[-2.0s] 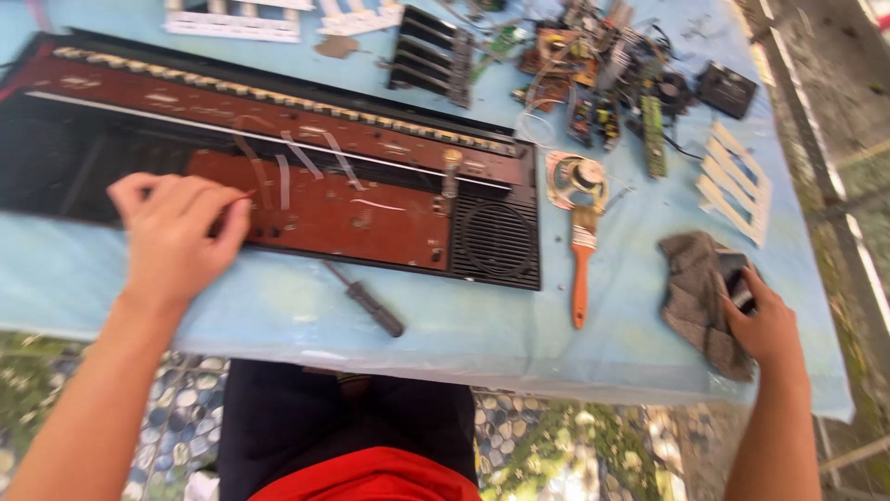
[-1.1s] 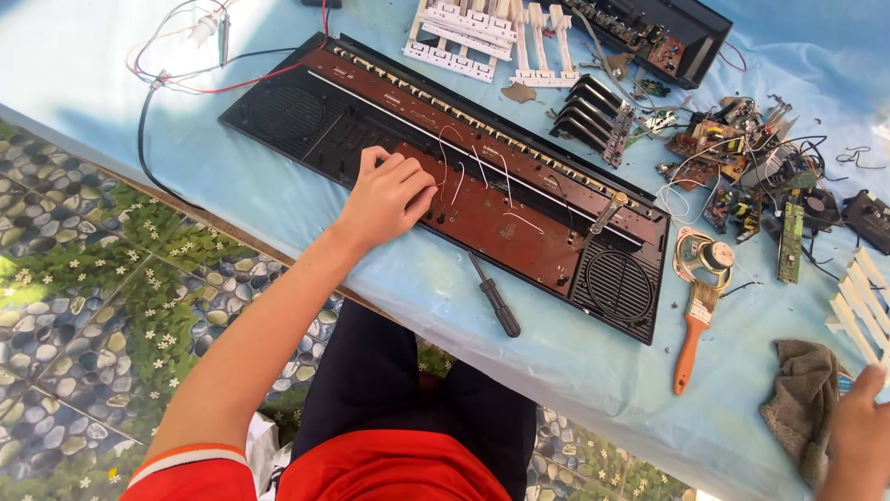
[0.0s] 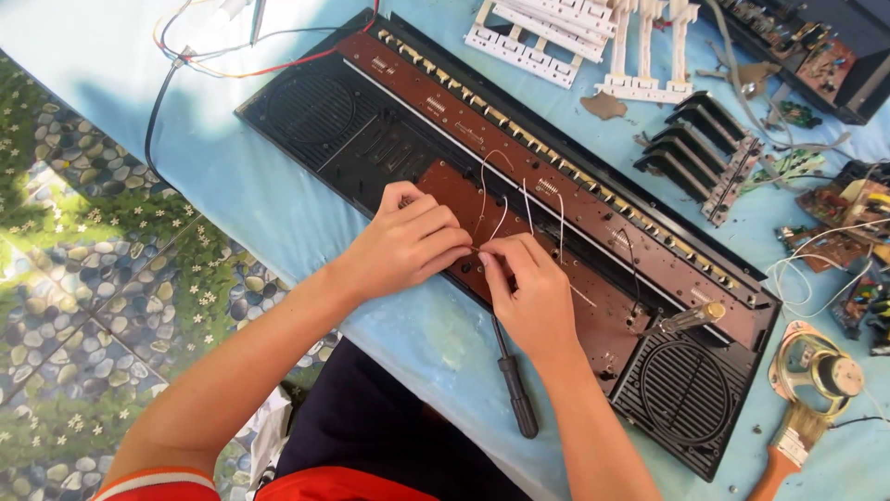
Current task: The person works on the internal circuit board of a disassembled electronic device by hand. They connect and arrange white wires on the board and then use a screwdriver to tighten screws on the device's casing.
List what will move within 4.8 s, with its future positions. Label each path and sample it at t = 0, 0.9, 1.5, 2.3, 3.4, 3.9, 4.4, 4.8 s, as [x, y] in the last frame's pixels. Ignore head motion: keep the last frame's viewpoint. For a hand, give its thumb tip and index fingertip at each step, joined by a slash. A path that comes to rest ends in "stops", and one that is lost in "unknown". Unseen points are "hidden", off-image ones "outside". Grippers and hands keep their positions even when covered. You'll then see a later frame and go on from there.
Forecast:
left hand: [472, 240]/[463, 242] [463, 256]/[456, 261] [462, 256]/[460, 259] stops
right hand: [487, 250]/[484, 253] [477, 262]/[478, 268] [481, 265]/[482, 269] [478, 269]/[478, 272] [476, 266]/[484, 274] [475, 268]/[484, 276] [480, 266]/[488, 278] [475, 267]/[477, 274]

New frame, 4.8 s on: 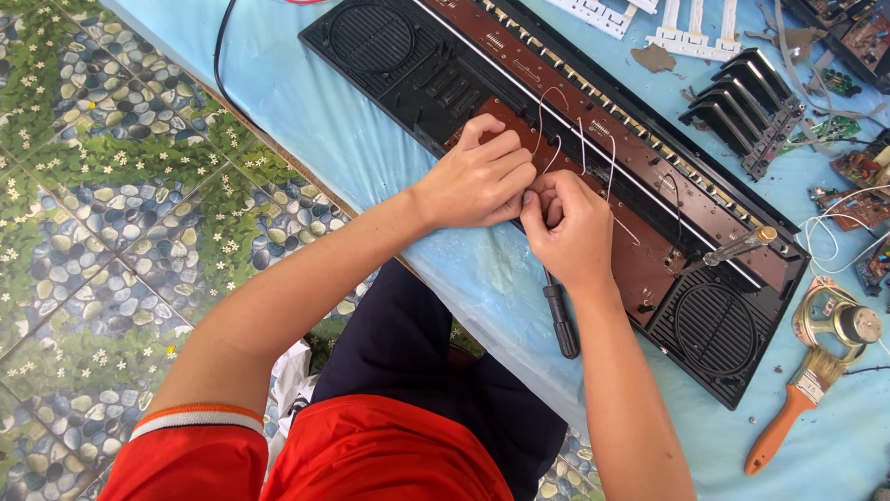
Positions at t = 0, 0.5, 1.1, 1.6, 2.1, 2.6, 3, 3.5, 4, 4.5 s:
left hand: [522, 184]/[518, 183] [529, 185]/[521, 187] [535, 194]/[522, 194] [538, 195]/[524, 193] [540, 195]/[524, 192] [543, 194]/[525, 192] [544, 195]/[528, 191] [541, 191]/[528, 190] [538, 188]/[527, 191] [512, 170]/[510, 175]
right hand: [531, 195]/[533, 200] [536, 192]/[537, 198] [535, 199]/[539, 205] [533, 200]/[541, 207] [536, 200]/[541, 206] [537, 196]/[545, 205] [538, 196]/[546, 208] [542, 196]/[551, 210] [544, 195]/[553, 208] [570, 199]/[566, 200]

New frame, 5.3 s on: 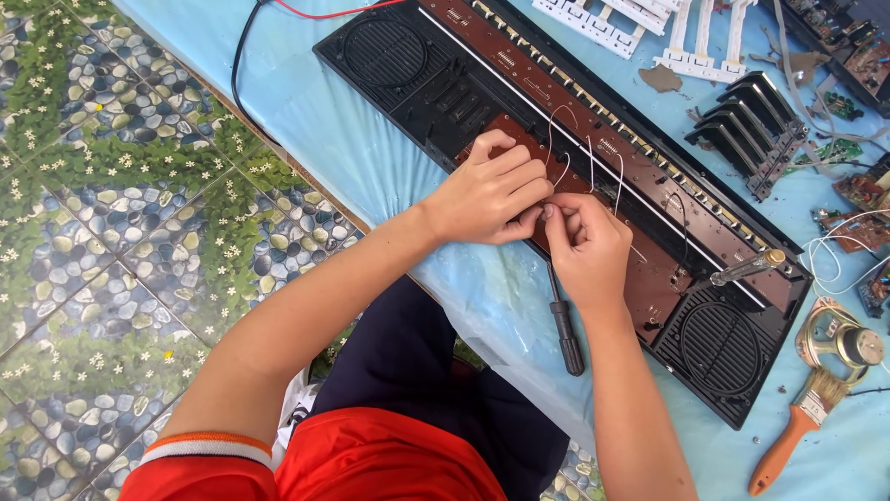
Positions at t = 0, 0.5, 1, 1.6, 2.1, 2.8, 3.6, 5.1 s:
thin red wire: [544, 205] hidden hidden hidden hidden [552, 203] [544, 194] [552, 184]
left hand: [539, 203]/[541, 192] [540, 203]/[540, 202] [547, 211]/[539, 207] [550, 212]/[541, 205] [550, 210]/[541, 203] [539, 196]/[534, 196] [551, 178]/[544, 180] [501, 139]/[517, 115]
right hand: [555, 206]/[552, 208] [554, 208]/[554, 217] [549, 214]/[557, 224] [552, 216]/[559, 222] [554, 214]/[560, 221] [589, 199]/[576, 195] outside [595, 195]/[592, 195]

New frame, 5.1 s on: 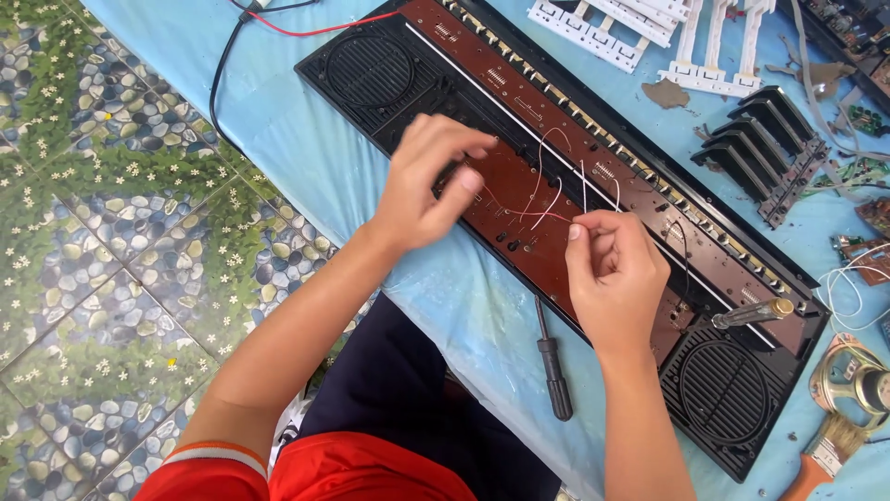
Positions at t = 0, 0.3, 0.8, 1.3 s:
left hand: [474, 176]/[494, 147] [528, 220]/[533, 215] [519, 202]/[528, 212] [528, 219]/[520, 218]
right hand: [585, 227]/[581, 227] [569, 228]/[565, 232] [559, 251]/[558, 248] [610, 290]/[600, 286]

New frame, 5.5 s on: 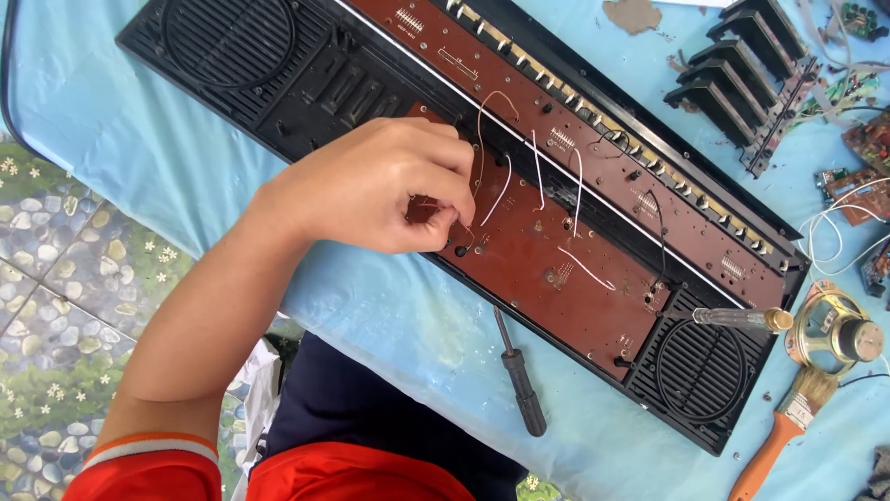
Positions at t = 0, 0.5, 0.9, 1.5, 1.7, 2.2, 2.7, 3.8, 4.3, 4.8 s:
thin red wire: [470, 234] [459, 228] [452, 225] [449, 241] [457, 241] [455, 241] [462, 244] [469, 248] [468, 251] [464, 257]
left hand: [443, 206]/[464, 230] [431, 203]/[452, 223] [427, 208]/[445, 219] [438, 229]/[427, 243] [446, 232]/[428, 242] [458, 241]/[431, 244] [457, 242]/[432, 243] [458, 245]/[438, 245] [463, 263]/[447, 253] [460, 257]/[466, 261]
right hand: [627, 430]/[602, 435] [471, 251]/[465, 249] [469, 246]/[460, 250] [461, 250]/[449, 251] [475, 251]/[466, 244] [478, 251]/[470, 251] [487, 250]/[476, 247] [489, 260]/[485, 251] [487, 261]/[483, 249] [476, 268]/[477, 261]

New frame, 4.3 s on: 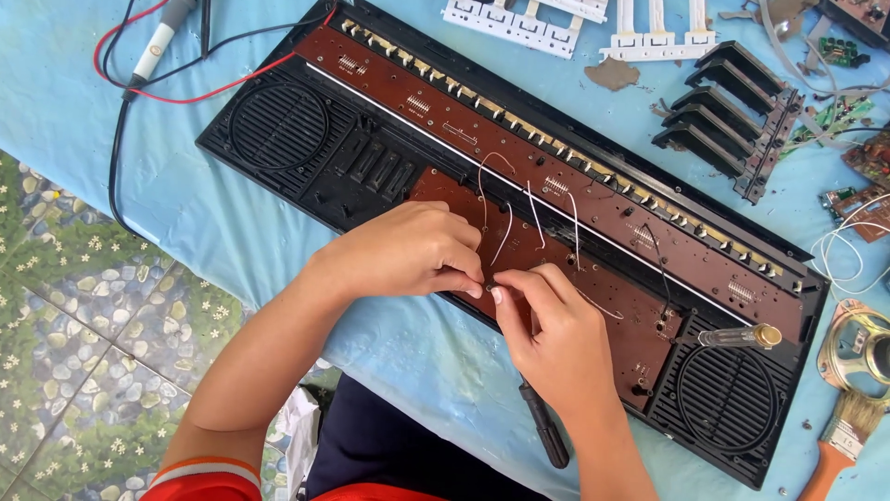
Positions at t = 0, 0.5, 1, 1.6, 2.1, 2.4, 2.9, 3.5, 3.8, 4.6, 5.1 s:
thin red wire: [485, 285] [483, 291] [489, 284] [480, 290] hidden hidden hidden hidden hidden [455, 282] [455, 282]
left hand: [482, 296]/[467, 288] [478, 290]/[483, 293] [470, 276]/[465, 290] [473, 288]/[461, 287] [471, 267]/[463, 292] [469, 258]/[463, 286] [476, 272]/[473, 287] [471, 287]/[475, 287] [473, 276]/[474, 287] [503, 255]/[505, 260] [484, 237]/[502, 246]
right hand: [502, 293]/[498, 282] [494, 300]/[494, 294] [500, 293]/[499, 292] [503, 300]/[502, 297] [510, 298]/[511, 300] [509, 301]/[509, 299] [509, 299]/[513, 304] [506, 304]/[507, 302] [509, 301]/[509, 301] stops

